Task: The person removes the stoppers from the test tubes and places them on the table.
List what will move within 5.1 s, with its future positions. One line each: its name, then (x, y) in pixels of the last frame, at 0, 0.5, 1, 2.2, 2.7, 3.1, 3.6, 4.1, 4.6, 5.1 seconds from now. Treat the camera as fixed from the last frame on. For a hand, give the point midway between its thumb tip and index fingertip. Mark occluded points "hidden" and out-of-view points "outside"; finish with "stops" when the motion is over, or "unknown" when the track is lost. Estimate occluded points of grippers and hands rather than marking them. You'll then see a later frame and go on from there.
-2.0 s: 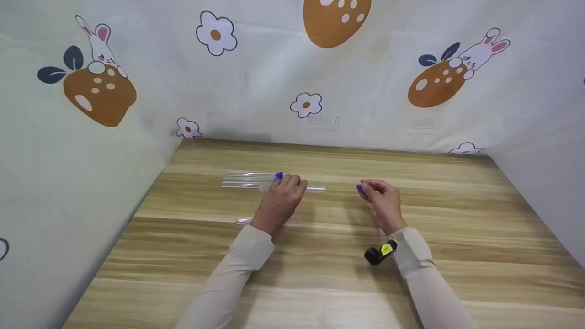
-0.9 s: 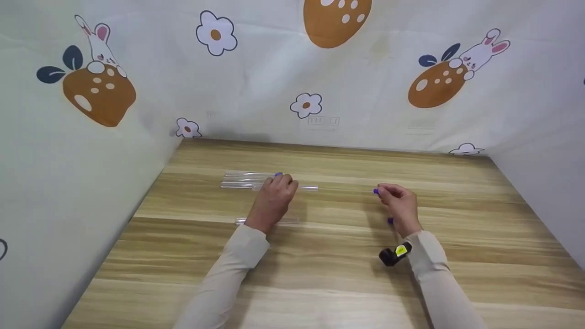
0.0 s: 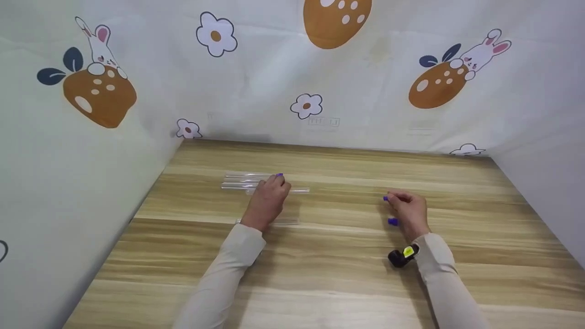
clear glass test tube: (278, 192) (274, 197) (272, 201) (269, 205) (270, 209) stops
blue stopper: (387, 198) (386, 204) (386, 210) stops
left hand: (279, 192) (276, 197) (273, 201) (270, 204) (272, 205) (272, 201) (270, 192) (266, 183) (260, 181) (255, 184)
right hand: (384, 197) (385, 202) (384, 206) (385, 208) (385, 206) (389, 202) (381, 193) (365, 180) (348, 181) (338, 182)

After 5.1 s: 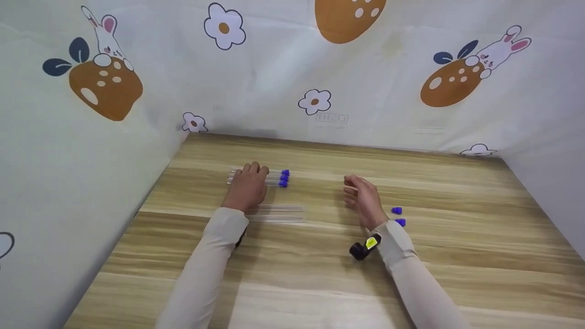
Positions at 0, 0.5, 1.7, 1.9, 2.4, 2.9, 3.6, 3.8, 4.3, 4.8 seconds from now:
clear glass test tube: (253, 183) (253, 182) (252, 188) (252, 188) (256, 184) (266, 183) (281, 183) (286, 184) (295, 186) (300, 188)
blue stopper: (283, 185) (283, 184) (283, 189) (282, 189) (287, 185) (299, 184) (315, 185) (320, 186) (329, 188) (335, 192)
left hand: (261, 181) (263, 182) (257, 189) (256, 189) (262, 188) (273, 184) (287, 183) (291, 184) (301, 186) (305, 189)
right hand: (345, 180) (341, 180) (334, 180) (332, 181) (330, 182) (330, 183) (333, 183) stops

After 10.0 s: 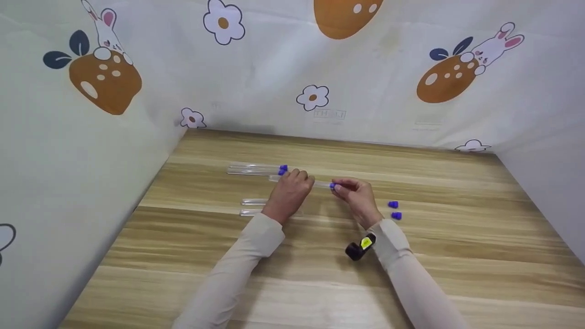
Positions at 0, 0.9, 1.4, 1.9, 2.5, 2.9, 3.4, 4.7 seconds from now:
clear glass test tube: (301, 182) (301, 181) (300, 180) (295, 178) (289, 177) (285, 176) (280, 175) (275, 182)
blue stopper: (333, 186) (336, 185) (338, 184) (346, 184) (355, 181) (367, 179) (382, 179) (390, 189)
left hand: (302, 183) (301, 181) (298, 182) (294, 179) (289, 176) (285, 175) (281, 174) (278, 180)
right hand: (331, 186) (333, 185) (335, 184) (343, 183) (352, 180) (365, 178) (381, 179) (386, 189)

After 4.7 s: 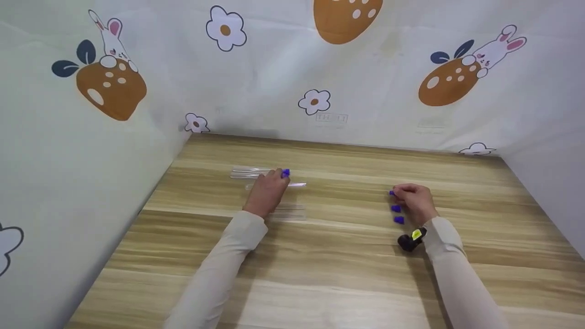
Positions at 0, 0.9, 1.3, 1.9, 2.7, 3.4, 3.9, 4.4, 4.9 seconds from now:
clear glass test tube: (276, 186) (274, 192) (273, 194) (274, 194) stops
left hand: (280, 184) (278, 190) (277, 192) (275, 196) (279, 189) (274, 175) (270, 169) stops
right hand: (388, 193) (389, 198) (389, 198) (390, 199) (391, 187) (373, 180) (355, 178) (347, 174) (330, 168)

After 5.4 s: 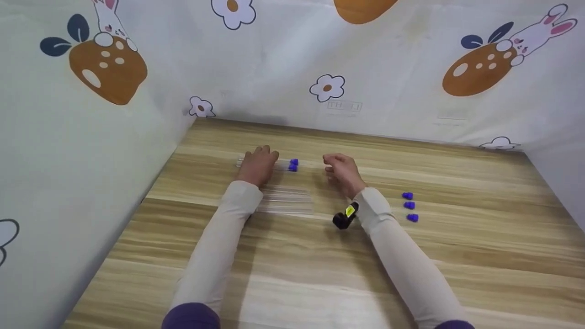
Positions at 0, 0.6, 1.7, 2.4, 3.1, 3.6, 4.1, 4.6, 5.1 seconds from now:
clear glass test tube: (263, 165) (263, 168) (263, 165) (274, 162) (292, 162) (302, 164) (310, 166) (313, 168) (315, 169)
blue stopper: (292, 168) (292, 170) (294, 165) (304, 162) (326, 165) (336, 168) (344, 170) (347, 173) (349, 174)
left hand: (269, 163) (265, 165) (266, 163) (279, 161) (299, 160) (308, 163) (315, 166) (318, 168) (321, 170)
right hand: (321, 161) (313, 163) (310, 165) (318, 163) (333, 161) (340, 163) (345, 165) (348, 167) (345, 172)

